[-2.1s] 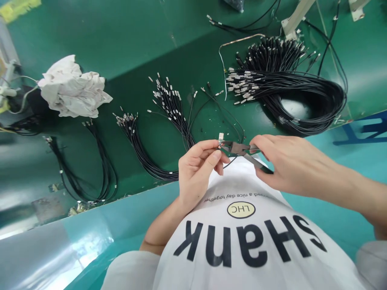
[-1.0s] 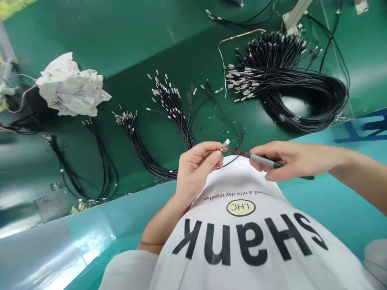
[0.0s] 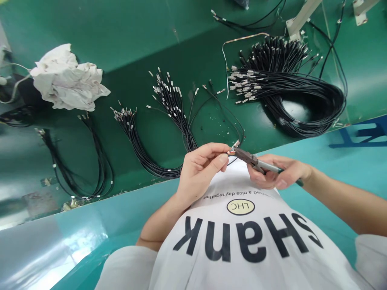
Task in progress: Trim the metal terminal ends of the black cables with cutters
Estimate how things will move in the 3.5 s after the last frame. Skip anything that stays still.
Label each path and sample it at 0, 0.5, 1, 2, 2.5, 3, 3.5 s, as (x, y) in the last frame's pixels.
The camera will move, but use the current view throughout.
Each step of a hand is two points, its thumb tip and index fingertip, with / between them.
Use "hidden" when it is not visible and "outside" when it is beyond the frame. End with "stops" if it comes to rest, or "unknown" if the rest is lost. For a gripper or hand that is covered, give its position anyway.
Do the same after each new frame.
gray and green handled cutters: (259, 164) (257, 170) (254, 174) (253, 179) (260, 156) (252, 135) (255, 123)
left hand: (230, 156)/(232, 153) (228, 160)/(232, 158) (235, 160)/(229, 173) (236, 167)/(227, 179) (220, 152)/(226, 163) (237, 165)/(244, 167) (228, 152)/(235, 155)
right hand: (284, 192)/(263, 180) (278, 203)/(264, 186) (272, 181)/(267, 179) (266, 177)/(265, 178) (266, 169)/(265, 161) (241, 156)/(243, 144) (245, 137)/(252, 128)

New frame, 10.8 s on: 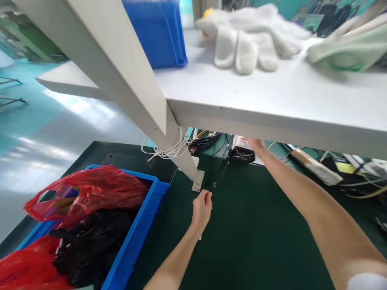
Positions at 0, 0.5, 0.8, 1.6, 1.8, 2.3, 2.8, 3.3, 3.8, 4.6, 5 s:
left hand: (212, 194)/(213, 196) outside unknown

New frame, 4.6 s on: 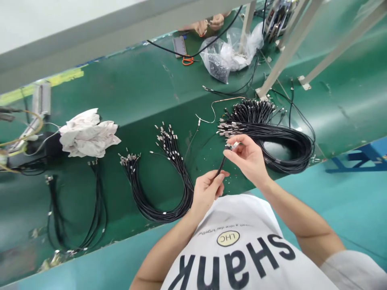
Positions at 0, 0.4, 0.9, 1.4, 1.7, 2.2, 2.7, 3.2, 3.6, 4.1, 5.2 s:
black cable with molded plug: (220, 168) (216, 173) (214, 179) (214, 181) (214, 181) (221, 204) (224, 201) (225, 199) (226, 198) (227, 199) (225, 202)
left hand: (224, 173)/(228, 174) (222, 179)/(227, 180) (220, 183)/(227, 183) (220, 186)/(229, 185) (218, 188)/(227, 186) (217, 182)/(217, 182) (222, 189)/(222, 192) (222, 190)/(223, 189) (223, 191)/(222, 184) (219, 189)/(223, 185) (208, 144)/(205, 142)
right hand: (226, 152)/(229, 143) (226, 156)/(228, 154) (224, 164)/(227, 160) (222, 167)/(226, 161) (224, 166)/(222, 148) (228, 175)/(226, 174) (228, 188)/(224, 185) (229, 189)/(226, 184) (228, 188)/(224, 184) (226, 185)/(224, 183) (240, 173)/(238, 174)

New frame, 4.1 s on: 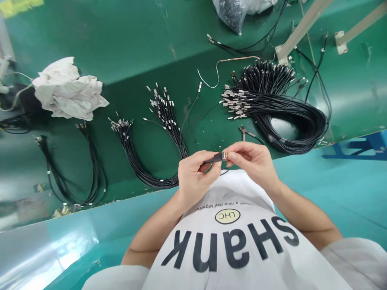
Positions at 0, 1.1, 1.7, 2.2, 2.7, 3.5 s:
gray and green handled cutters: (247, 134) (247, 134) (247, 134) (250, 139) (246, 156) (255, 186)
black cable with molded plug: (223, 173) (222, 177) (223, 171) (223, 183) stops
left hand: (218, 161)/(223, 157) (208, 109)/(205, 107) (210, 148)/(211, 146) (202, 162)/(205, 156) (214, 165)/(219, 160) (218, 179)/(225, 177)
right hand: (228, 157)/(225, 154) (246, 144)/(243, 146) (245, 146)/(249, 138) (249, 146)/(252, 137) (246, 163)/(237, 157) (273, 184)/(257, 166)

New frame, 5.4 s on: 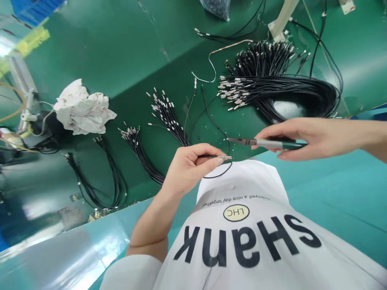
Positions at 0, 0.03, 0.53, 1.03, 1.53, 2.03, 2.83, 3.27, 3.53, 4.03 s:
gray and green handled cutters: (265, 143) (264, 142) (257, 159) (255, 160) (240, 110) (220, 101) (219, 110) (218, 116) (223, 114) (250, 149)
black cable with molded plug: (221, 173) (221, 174) (221, 169) (220, 171) (223, 178) (223, 181) (219, 183) (218, 183) (218, 176) (214, 175)
left hand: (223, 159)/(225, 158) (223, 159)/(225, 157) (232, 174)/(231, 175) (230, 179)/(229, 178) (214, 144)/(218, 148) (215, 142)/(221, 155) (215, 144)/(216, 165) (215, 152)/(211, 165) (219, 149)/(220, 146) (223, 162)/(225, 160)
right hand: (273, 152)/(256, 144) (275, 152)/(256, 140) (284, 157)/(251, 151) (278, 156)/(252, 155) (237, 144)/(229, 126) (216, 135)/(212, 120) (213, 139)/(215, 127) (214, 143)/(215, 130) (216, 140)/(217, 128) (272, 154)/(246, 143)

